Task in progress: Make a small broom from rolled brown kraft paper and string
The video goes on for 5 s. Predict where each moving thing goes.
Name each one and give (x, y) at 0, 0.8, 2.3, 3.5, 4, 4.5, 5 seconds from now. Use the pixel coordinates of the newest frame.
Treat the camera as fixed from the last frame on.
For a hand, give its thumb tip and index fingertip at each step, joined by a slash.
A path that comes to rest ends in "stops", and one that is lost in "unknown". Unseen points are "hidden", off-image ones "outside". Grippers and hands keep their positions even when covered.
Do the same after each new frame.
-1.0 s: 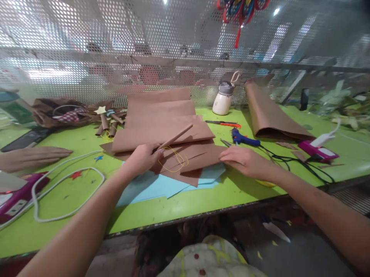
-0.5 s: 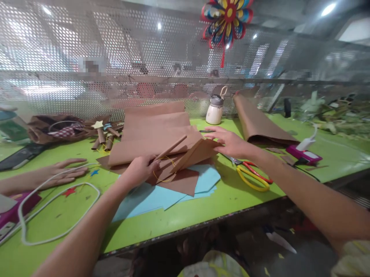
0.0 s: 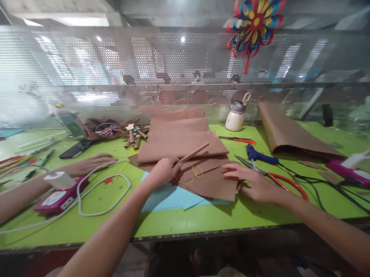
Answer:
rolled kraft paper broom with yellow string: (178, 163) (182, 162) (198, 171) (186, 161) (188, 160) (190, 163) (165, 138)
narrow brown kraft paper piece: (195, 169) (195, 169) (204, 155) (200, 151) (198, 147) (203, 155) (190, 170)
wide brown kraft paper piece: (217, 182) (222, 186) (222, 186) (220, 167) (219, 153) (222, 157) (215, 181)
left hand: (180, 164)/(178, 169) (185, 165)/(181, 169) (201, 175)/(200, 176) (189, 163)/(187, 166) (191, 163)/(190, 166) (195, 165)/(189, 174) (170, 143)/(172, 144)
right hand: (241, 186)/(223, 179) (247, 181)/(243, 174) (219, 142)/(221, 139) (244, 172)/(239, 173) (232, 144)/(231, 147) (237, 152)/(234, 153) (247, 195)/(237, 193)

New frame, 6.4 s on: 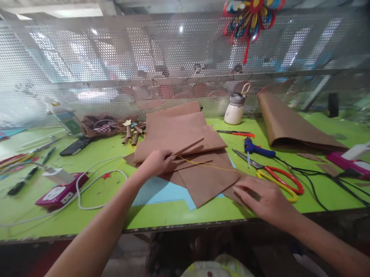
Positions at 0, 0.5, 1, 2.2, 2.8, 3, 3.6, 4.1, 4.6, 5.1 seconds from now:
rolled kraft paper broom with yellow string: (172, 156) (169, 142) (167, 144) (164, 146) (184, 127) (199, 118) (197, 152) (192, 171) (190, 186) (189, 188)
narrow brown kraft paper piece: (188, 162) (178, 166) (194, 177) (196, 173) (213, 181) (207, 188) (209, 193) (209, 193) (209, 193) (206, 195)
wide brown kraft paper piece: (213, 181) (232, 181) stops
left hand: (174, 157)/(173, 161) (171, 145)/(171, 151) (169, 148)/(169, 154) (168, 148)/(167, 153) (187, 132)/(190, 132) (203, 123)/(205, 124) (199, 159)/(197, 160) (194, 176)/(192, 179) (194, 188)/(191, 188) (194, 191)/(193, 185)
right hand: (238, 190)/(235, 189) (198, 164)/(198, 166) (216, 182)/(215, 185) (216, 171)/(220, 173) (227, 191)/(221, 190) (221, 207)/(214, 197) (222, 169)/(217, 150) (237, 166)/(232, 171) (231, 187)/(224, 183) (226, 206)/(220, 210)

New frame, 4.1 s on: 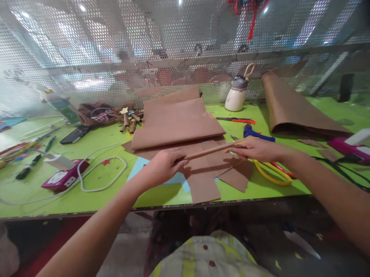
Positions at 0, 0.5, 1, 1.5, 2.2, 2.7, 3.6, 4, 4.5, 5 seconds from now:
rolled kraft paper broom with yellow string: (186, 158) (184, 172) (184, 173) (186, 174) (183, 175) (185, 180) (188, 187) stops
narrow brown kraft paper piece: (202, 178) (202, 178) (199, 179) (200, 179) (194, 166) stops
left hand: (188, 162)/(187, 165) (189, 173)/(186, 174) (188, 176)/(188, 171) (187, 176)/(188, 176) (189, 179)/(186, 180) (191, 179)/(191, 178) (191, 192)/(197, 187) (194, 191)/(196, 180) (193, 187)/(195, 186) (194, 189)/(196, 187)
right hand: (231, 152)/(227, 157) (224, 172)/(218, 168) (219, 189)/(213, 193) (222, 189)/(214, 192) (203, 161)/(207, 166) (205, 164)/(200, 157) (212, 184)/(204, 182) (210, 184)/(203, 181) (208, 182)/(211, 180) (213, 183)/(213, 182)

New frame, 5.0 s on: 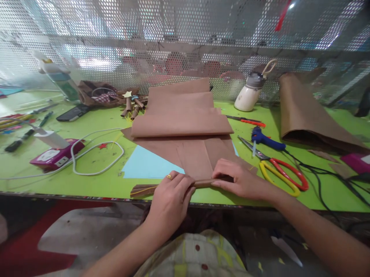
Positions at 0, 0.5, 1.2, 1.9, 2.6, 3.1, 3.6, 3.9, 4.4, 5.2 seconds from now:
rolled kraft paper broom with yellow string: (188, 185) (188, 185) (186, 184) (187, 182) (179, 137) (173, 128) (122, 87) (157, 97) (197, 63) (196, 144)
narrow brown kraft paper piece: (196, 162) (196, 163) (198, 164) (200, 171) (203, 178) (205, 158) (196, 159) (197, 158) (206, 169) (206, 169)
left hand: (194, 187)/(195, 186) (194, 188)/(196, 186) (190, 187)/(194, 170) (182, 185)/(191, 184) (176, 145)/(179, 145) (175, 134)/(179, 132) (139, 99)/(139, 91) (165, 105)/(167, 97) (198, 88)/(210, 80) (203, 168)/(202, 147)
right hand: (215, 183)/(215, 183) (214, 182)/(216, 185) (224, 172)/(214, 165) (221, 172)/(216, 173) (230, 179)/(222, 177) (199, 186)/(202, 182) (191, 176)/(194, 171) (186, 179)/(186, 166) (201, 160)/(188, 146) (221, 146)/(215, 143)

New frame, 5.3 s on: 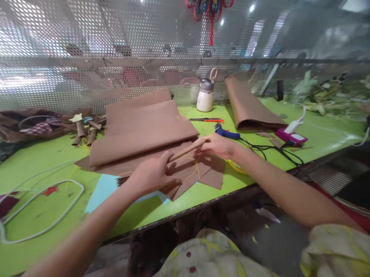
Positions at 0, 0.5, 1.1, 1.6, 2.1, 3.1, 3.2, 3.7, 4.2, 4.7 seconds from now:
rolled kraft paper broom with yellow string: (168, 161) (165, 176) (165, 168) (162, 160) (161, 159) (170, 178) (168, 180) (161, 174) (156, 177) (148, 160)
narrow brown kraft paper piece: (182, 178) (182, 178) (187, 174) (181, 169) (185, 157) (193, 177) (193, 178) (181, 181) (175, 183) (176, 183)
wide brown kraft paper piece: (209, 171) (207, 171) (202, 166) (196, 161) (198, 153) (206, 179) (207, 182) (206, 177) stops
left hand: (179, 178)/(173, 160) (178, 184)/(174, 177) (166, 172)/(163, 173) (160, 165)/(159, 168) (164, 168)/(161, 164) (171, 190)/(165, 179) (172, 198)/(164, 183) (164, 178)/(162, 175) (161, 177)/(160, 175) (151, 163)/(151, 166)
right hand: (201, 150)/(195, 149) (224, 171)/(214, 170) (217, 178)/(213, 180) (213, 161)/(209, 159) (204, 147)/(202, 146) (210, 183)/(206, 179) (215, 193)/(206, 184) (199, 164)/(194, 166) (179, 176)/(168, 169) (166, 158)/(160, 161)

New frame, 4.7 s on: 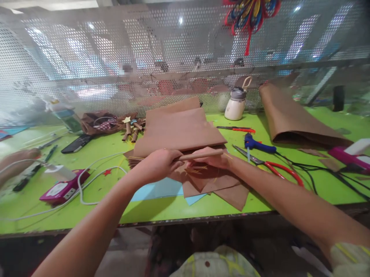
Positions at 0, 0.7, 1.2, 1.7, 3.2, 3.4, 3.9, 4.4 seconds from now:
rolled kraft paper broom with yellow string: (179, 158) (176, 160) (174, 167) (168, 177) (191, 170) (190, 175) (187, 176) (192, 177)
narrow brown kraft paper piece: (202, 185) (200, 181) (197, 183) (199, 183) (207, 192) (203, 194) (198, 195) (198, 195)
left hand: (182, 162)/(181, 164) (180, 167)/(179, 169) (176, 170)/(171, 173) (170, 190)/(168, 179) (192, 179)/(189, 178) (193, 179)/(188, 180) (193, 179)/(194, 171) (195, 181)/(189, 179)
right hand: (195, 159)/(189, 161) (195, 191)/(202, 188) (196, 187)/(201, 187) (196, 189)/(197, 189) (210, 204)/(204, 208) (215, 195)/(208, 195) (201, 182)/(199, 178) (209, 186)/(210, 183)

